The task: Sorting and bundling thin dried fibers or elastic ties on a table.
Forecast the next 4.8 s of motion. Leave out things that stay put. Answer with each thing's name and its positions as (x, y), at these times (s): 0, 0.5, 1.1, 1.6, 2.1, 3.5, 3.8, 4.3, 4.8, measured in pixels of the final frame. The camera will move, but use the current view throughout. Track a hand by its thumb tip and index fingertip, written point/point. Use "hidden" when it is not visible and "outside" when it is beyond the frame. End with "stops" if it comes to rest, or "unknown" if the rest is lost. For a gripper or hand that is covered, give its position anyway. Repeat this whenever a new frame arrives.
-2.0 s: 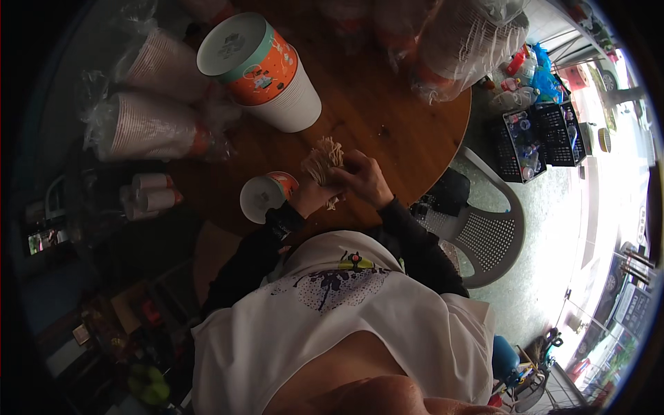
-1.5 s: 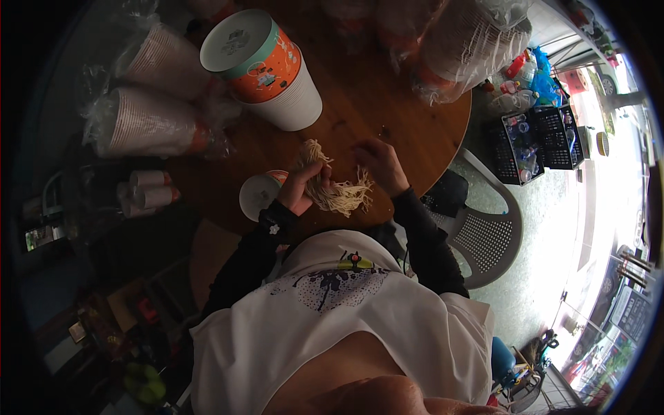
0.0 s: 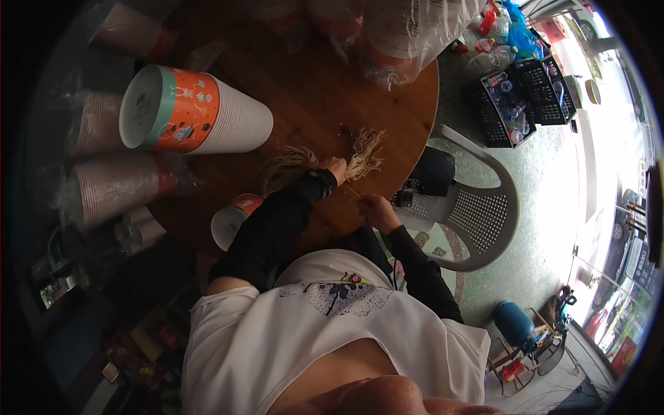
bundle of tan fibers: (334, 169) (335, 181) stops
single tan fiber strand: (352, 190) (360, 192) (365, 194) (361, 193) (370, 162) (351, 205) (359, 162) (354, 149) (331, 153)
left hand: (346, 177)/(336, 171) (337, 159)/(332, 161) (338, 163)/(334, 163) (349, 154)/(352, 154) (361, 167)/(362, 169) (332, 188)/(335, 183) (361, 163)/(365, 164) (332, 166)/(339, 171) (316, 175)/(320, 180)
right hand: (362, 204)/(359, 203) (373, 198)/(373, 201) (378, 203)/(377, 204) (371, 201)/(372, 201) (384, 163)/(381, 161) (379, 227)/(376, 226) (377, 159)/(370, 163) (400, 107)/(392, 102) (369, 111)/(367, 98)

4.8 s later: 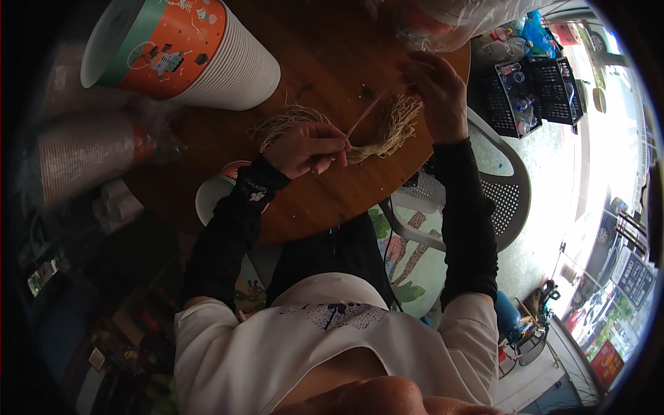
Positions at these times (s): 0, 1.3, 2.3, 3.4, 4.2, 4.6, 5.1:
bundle of tan fibers: (348, 154) (348, 154) (348, 154) (356, 158) (356, 164) (362, 156) (359, 156)
single tan fiber strand: (365, 112) (348, 120) (376, 115) (366, 163) (369, 167) (376, 170) hidden
left hand: (342, 140)/(345, 146) (339, 114)/(346, 122) (350, 134)/(354, 141) (355, 137)/(352, 139) (361, 138)/(359, 135) (368, 160)/(367, 152) (370, 169)/(374, 161)
right hand: (420, 66)/(416, 52) (352, 97)/(351, 86) (419, 84)/(411, 81) (376, 162)/(370, 159) (376, 173)/(375, 173) (388, 184)/(389, 184) (375, 167)/(376, 168)

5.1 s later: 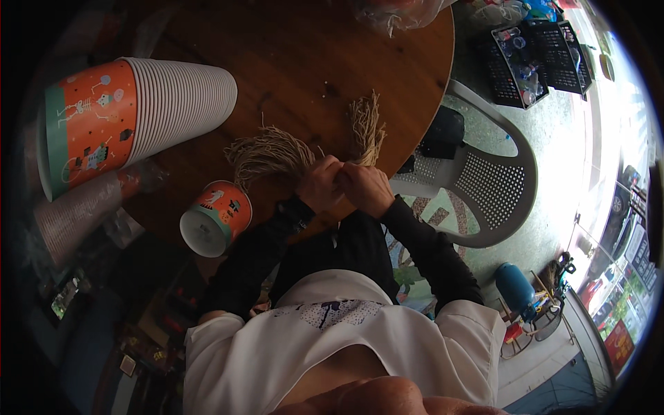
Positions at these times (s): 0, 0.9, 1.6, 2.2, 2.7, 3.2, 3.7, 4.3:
bundle of tan fibers: (327, 166) (333, 141) (324, 149) stops
left hand: (343, 176)/(346, 168) (335, 131)/(339, 123) (332, 135)/(334, 129) (336, 136)/(325, 139) (331, 139)/(332, 140) (335, 158)/(337, 158) (338, 151)/(334, 143) (335, 150)/(333, 144)
right hand: (347, 175)/(349, 175) (360, 139)/(361, 119) (339, 142)/(339, 137) (334, 150)/(336, 143) (337, 144)/(342, 143) (343, 138)/(345, 141) (345, 146)/(344, 144) (343, 140)/(344, 136)

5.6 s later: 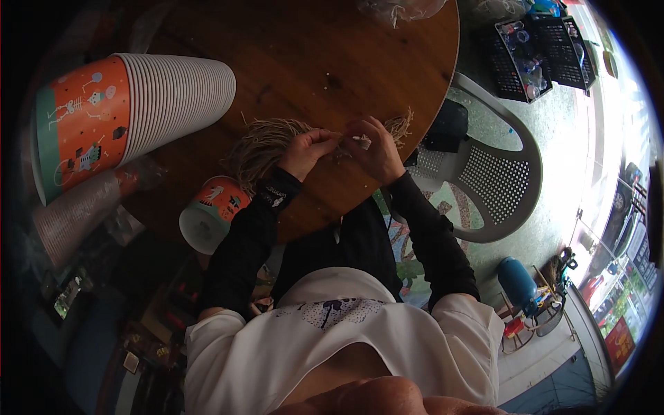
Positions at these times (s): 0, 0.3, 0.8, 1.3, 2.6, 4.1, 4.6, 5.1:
left hand: (335, 139)/(339, 135) (330, 142)/(328, 138) (335, 155)/(333, 152) (332, 135)/(330, 133) (344, 135)/(338, 133) (341, 141)/(342, 140) (342, 142)/(341, 139) (342, 140)/(341, 134)
right hand: (350, 141)/(350, 130) (350, 135)/(350, 131) (356, 133)/(360, 133) (349, 133)/(350, 128) (359, 130)/(357, 126) (351, 153)/(348, 145) (356, 146)/(354, 142) (349, 143)/(354, 139)

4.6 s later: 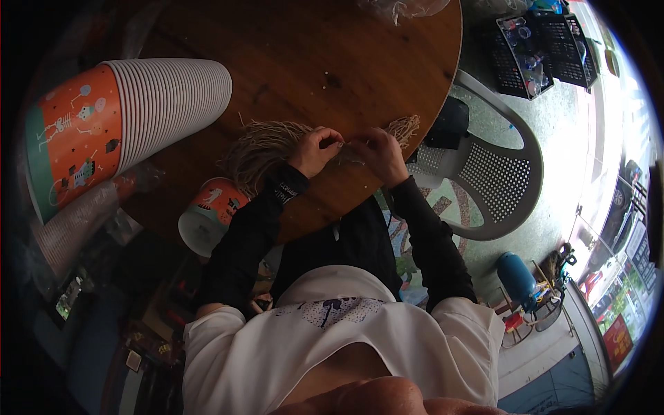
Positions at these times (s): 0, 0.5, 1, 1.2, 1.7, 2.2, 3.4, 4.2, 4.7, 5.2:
bundle of tan fibers: (336, 149) (337, 150) (337, 153) (337, 154) (336, 155) (337, 155) (337, 158) (330, 132) (344, 89) (330, 77)
left hand: (341, 142)/(340, 139) (341, 141)/(340, 135) (339, 141)/(339, 137) (338, 141)/(337, 137) (338, 146)/(341, 137) (339, 149)/(340, 142) (331, 150)/(329, 148) (289, 147)/(286, 127) (295, 161)/(283, 137) (291, 168)/(281, 150)
right hand: (355, 147)/(353, 142) (348, 144)/(353, 139) (350, 144)/(351, 142) (348, 145)/(349, 141) (348, 147)/(349, 142) (348, 150)/(351, 146) (354, 161)/(354, 160) (392, 143)/(393, 122) (415, 44)/(417, 32) (369, 94)/(372, 87)

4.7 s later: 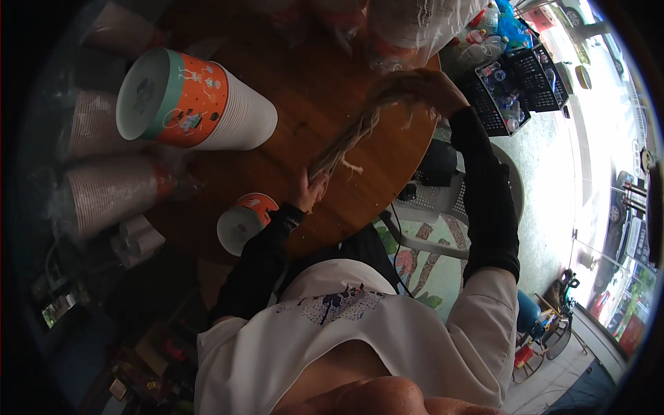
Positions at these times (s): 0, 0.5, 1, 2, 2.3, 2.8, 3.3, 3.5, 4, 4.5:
left hand: (321, 181)/(313, 161) (315, 191)/(309, 175) (309, 185)/(302, 174) (323, 198)/(321, 192) (330, 204)/(328, 198) (332, 193)/(332, 187) (337, 173)/(338, 169) (338, 150)/(336, 145) (335, 110)/(316, 113) (335, 101)/(326, 105)
right hand: (404, 90)/(405, 83) (374, 133)/(376, 129) (345, 183)/(347, 182) (370, 104)/(385, 92) (355, 103)/(365, 94) (373, 140)/(374, 128) (362, 124)/(363, 120) (359, 133)/(359, 130) stops

